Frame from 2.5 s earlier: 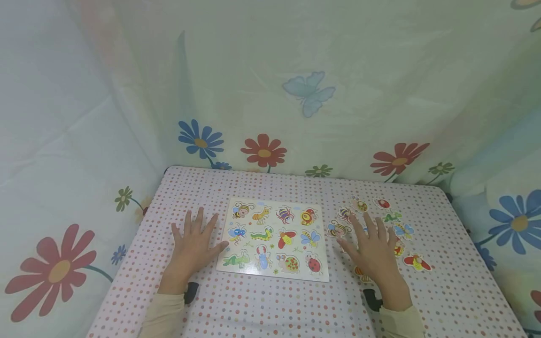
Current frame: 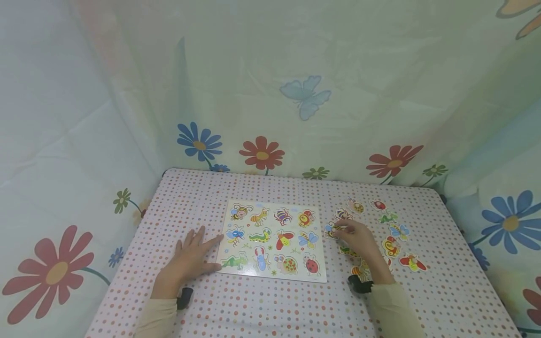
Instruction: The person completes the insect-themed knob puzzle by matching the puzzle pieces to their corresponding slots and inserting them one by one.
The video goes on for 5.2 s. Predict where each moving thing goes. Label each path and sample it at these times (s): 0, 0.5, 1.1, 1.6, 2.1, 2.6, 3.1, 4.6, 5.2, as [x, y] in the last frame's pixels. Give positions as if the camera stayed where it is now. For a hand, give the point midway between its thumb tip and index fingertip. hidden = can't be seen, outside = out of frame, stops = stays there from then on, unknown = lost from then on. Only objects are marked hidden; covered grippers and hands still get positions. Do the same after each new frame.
bee puzzle piece: [334, 229] [333, 229] [332, 230] [320, 226] [296, 219] [272, 216] [251, 210] [238, 212] [240, 212]
right hand: [346, 229] [344, 230] [343, 229] [331, 224] [307, 218] [283, 216] [262, 210] [250, 211] [270, 211]

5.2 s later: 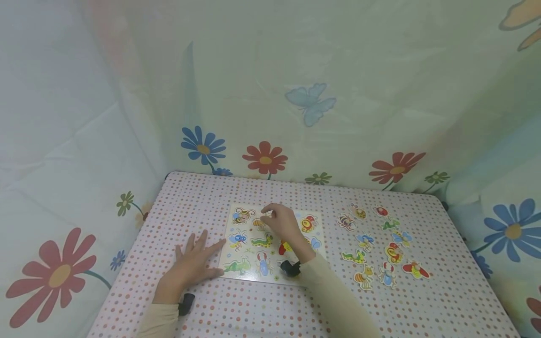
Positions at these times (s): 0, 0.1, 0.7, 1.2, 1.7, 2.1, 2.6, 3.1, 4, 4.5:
orange ant puzzle piece: [363, 277] [363, 277] [363, 277] [363, 277] [363, 277] [363, 277] [363, 277] [364, 277] [360, 273] [343, 253]
right hand: [273, 215] [277, 216] [312, 224] [346, 235] [372, 253] [378, 263] [375, 273] [373, 274] [368, 270] [352, 251]

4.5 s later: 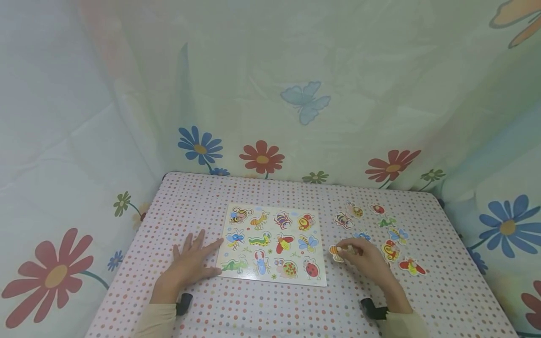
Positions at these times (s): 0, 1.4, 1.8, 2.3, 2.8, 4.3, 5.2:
orange ant puzzle piece: [339, 251] [269, 216] [259, 219] stops
right hand: [349, 249] [280, 214] [270, 217] [268, 220] [268, 221] [319, 208] [357, 211]

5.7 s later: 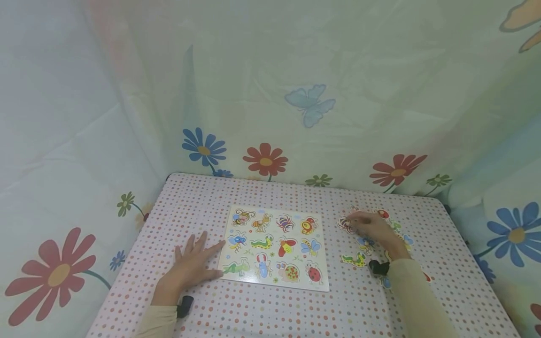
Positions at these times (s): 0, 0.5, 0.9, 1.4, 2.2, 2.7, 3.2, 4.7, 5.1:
striped spider puzzle piece: [347, 223] [346, 224] [346, 224] [344, 224] [328, 223] [313, 222] [298, 221] [285, 223] [285, 223]
right hand: [360, 221] [359, 223] [358, 223] [356, 222] [339, 222] [325, 221] [309, 220] [296, 223] [296, 223]

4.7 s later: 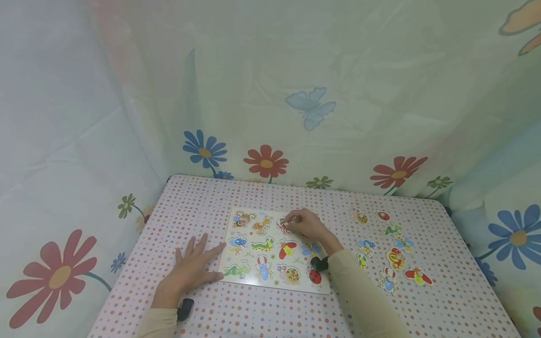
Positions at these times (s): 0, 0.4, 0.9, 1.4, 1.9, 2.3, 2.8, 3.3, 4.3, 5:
right hand: [297, 225] [297, 225] [297, 225] [303, 219] [316, 218] [329, 219] [351, 224] [380, 233] [412, 256] [413, 256]

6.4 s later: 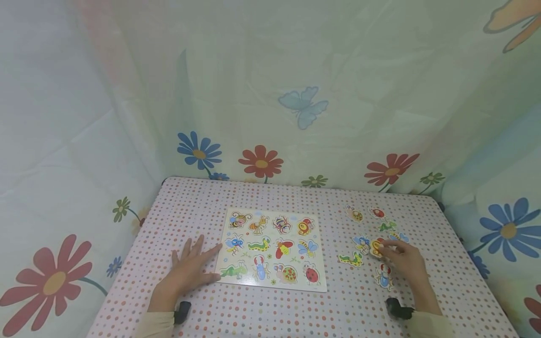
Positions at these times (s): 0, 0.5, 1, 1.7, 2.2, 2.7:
red and yellow round bug puzzle piece: [378, 248] [356, 240] [338, 235] [314, 227] [305, 227] [304, 226]
right hand: [393, 246] [370, 237] [351, 232] [328, 225] [319, 224] [318, 225]

